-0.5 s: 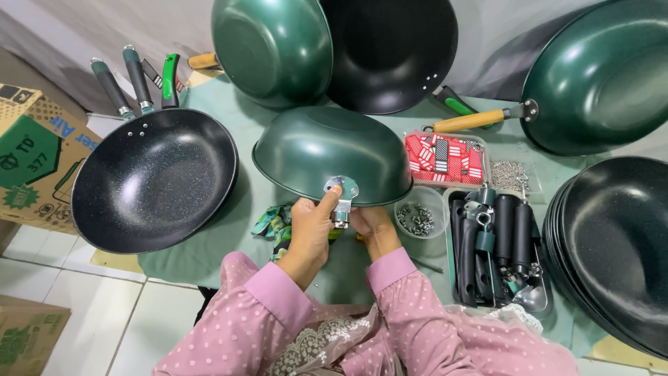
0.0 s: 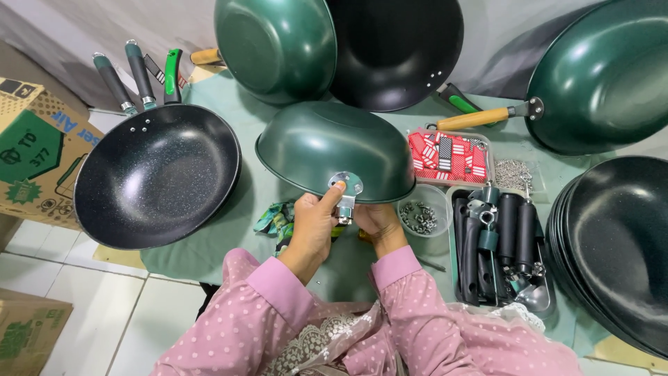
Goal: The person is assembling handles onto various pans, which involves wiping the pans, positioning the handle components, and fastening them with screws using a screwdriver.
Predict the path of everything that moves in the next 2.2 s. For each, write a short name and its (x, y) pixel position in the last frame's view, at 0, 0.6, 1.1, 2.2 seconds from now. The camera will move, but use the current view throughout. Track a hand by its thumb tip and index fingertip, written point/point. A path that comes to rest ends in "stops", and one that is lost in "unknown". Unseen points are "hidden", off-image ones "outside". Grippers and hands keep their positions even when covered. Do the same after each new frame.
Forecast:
left hand: (341, 190)/(339, 191) (350, 182)/(347, 189) stops
right hand: (350, 193)/(346, 172) (329, 201)/(338, 203) (412, 217)/(406, 215) (417, 209)/(420, 211)

